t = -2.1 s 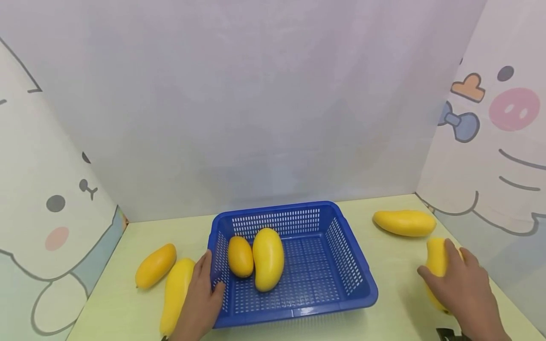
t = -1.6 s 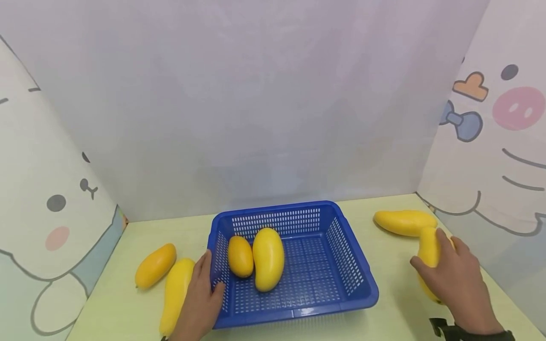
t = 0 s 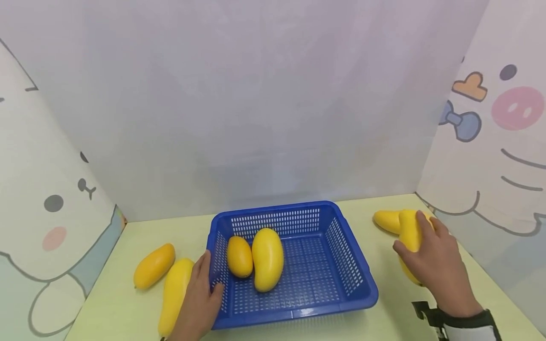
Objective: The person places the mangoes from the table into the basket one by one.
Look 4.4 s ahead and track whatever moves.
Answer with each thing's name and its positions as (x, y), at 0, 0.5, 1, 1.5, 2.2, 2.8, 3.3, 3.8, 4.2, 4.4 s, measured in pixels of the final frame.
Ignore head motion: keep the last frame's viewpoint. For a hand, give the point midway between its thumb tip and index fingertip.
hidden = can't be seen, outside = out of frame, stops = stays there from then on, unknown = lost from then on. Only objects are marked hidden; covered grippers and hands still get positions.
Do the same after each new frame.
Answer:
large yellow mango: (414, 247) (405, 243) (391, 239) (374, 234) (365, 233) (358, 230) (343, 225) (327, 225) (318, 225) (314, 226)
right hand: (409, 226) (402, 221) (389, 217) (373, 213) (365, 212) (356, 210) (340, 206) (324, 207) (314, 207) (310, 209)

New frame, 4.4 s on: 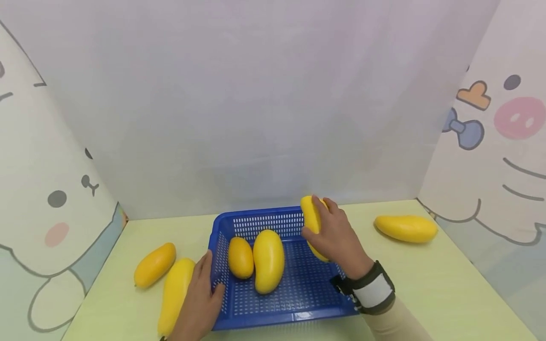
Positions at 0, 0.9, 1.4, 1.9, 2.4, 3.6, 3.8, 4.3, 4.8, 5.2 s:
large yellow mango: (316, 229) (304, 239) (301, 241) (299, 245) (298, 247) (298, 255) stops
right hand: (312, 212) (299, 222) (295, 225) (292, 228) (290, 231) (289, 237) stops

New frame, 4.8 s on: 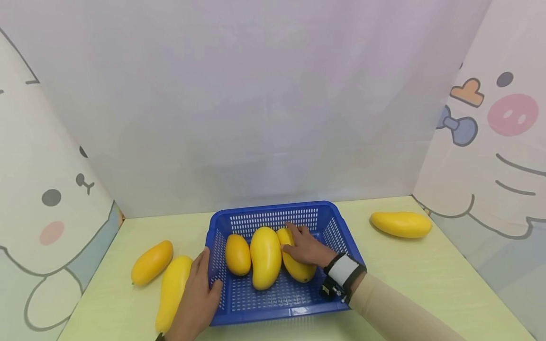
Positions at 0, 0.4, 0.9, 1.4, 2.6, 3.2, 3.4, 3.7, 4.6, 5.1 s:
right hand: (287, 233) (287, 233) (286, 228) (285, 224) (290, 218) (294, 216) unknown

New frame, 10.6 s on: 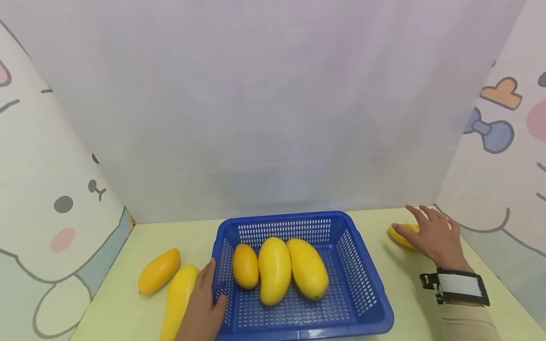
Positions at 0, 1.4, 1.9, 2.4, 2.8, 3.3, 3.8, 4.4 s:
right hand: (404, 216) (403, 228) (406, 230) (411, 232) (411, 234) (411, 234) (410, 233) (410, 224)

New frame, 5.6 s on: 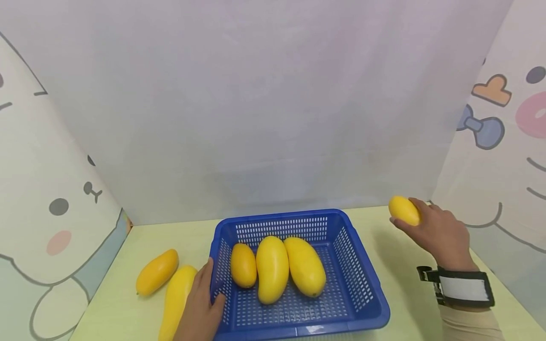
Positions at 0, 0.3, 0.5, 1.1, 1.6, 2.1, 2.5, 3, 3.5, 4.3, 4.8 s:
long yellow mango: (417, 223) (416, 221) (412, 220) (406, 218) (402, 216) (399, 215) (395, 216) (383, 218) (373, 221) (358, 227) (353, 229)
right hand: (405, 211) (404, 210) (401, 208) (394, 205) (392, 204) (388, 203) (384, 204) (372, 207) (363, 211) (348, 218) (343, 221)

